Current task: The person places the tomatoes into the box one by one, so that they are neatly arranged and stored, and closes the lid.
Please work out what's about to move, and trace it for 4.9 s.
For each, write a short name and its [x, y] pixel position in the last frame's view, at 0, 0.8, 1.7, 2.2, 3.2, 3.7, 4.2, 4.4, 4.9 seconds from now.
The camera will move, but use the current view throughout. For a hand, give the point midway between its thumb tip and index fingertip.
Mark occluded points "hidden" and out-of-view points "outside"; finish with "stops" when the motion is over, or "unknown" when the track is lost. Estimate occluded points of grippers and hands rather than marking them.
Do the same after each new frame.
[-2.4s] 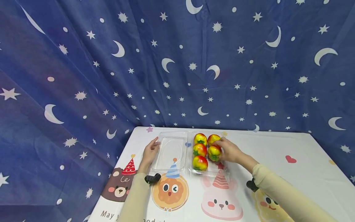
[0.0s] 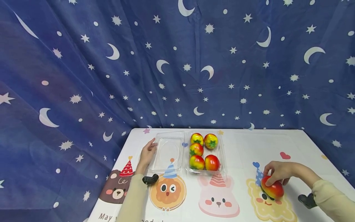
red and yellow tomato: [272, 187] [244, 158] [223, 147] [217, 146] [212, 147] stops
right hand: [264, 180] [241, 156] [221, 144] [216, 145] [211, 144] [212, 146] [213, 148] [211, 147] [208, 148]

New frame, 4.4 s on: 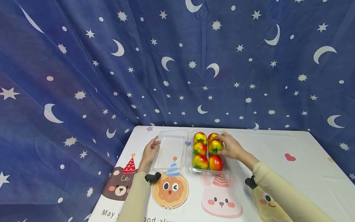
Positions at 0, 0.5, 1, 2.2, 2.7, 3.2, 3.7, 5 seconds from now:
clear plastic box with hinged lid: [190, 152] [190, 152] [190, 152] [190, 152] [190, 152] [189, 150] [192, 148] [203, 146]
left hand: [158, 140] [157, 140] [158, 140] [157, 137] [158, 136] [156, 130] [158, 121] [174, 111]
right hand: [215, 147] [212, 147] [212, 147] [223, 151] [222, 150] [224, 152] [228, 153] [229, 156]

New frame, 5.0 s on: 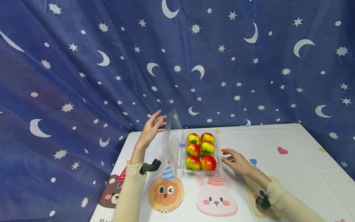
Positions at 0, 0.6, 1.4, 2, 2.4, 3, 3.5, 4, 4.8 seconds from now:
clear plastic box with hinged lid: [191, 147] [195, 146] [199, 147] [200, 147] [201, 148] [202, 148] stops
left hand: [161, 114] [170, 115] [183, 117] [191, 118] [196, 119] [201, 122] [205, 125] [207, 127] [210, 131]

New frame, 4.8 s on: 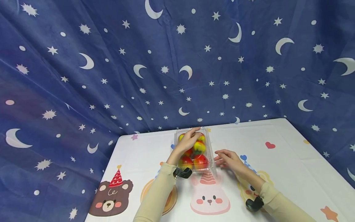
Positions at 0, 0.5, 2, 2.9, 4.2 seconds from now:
right hand: [216, 153] [215, 155] [212, 170] [213, 168] [205, 131]

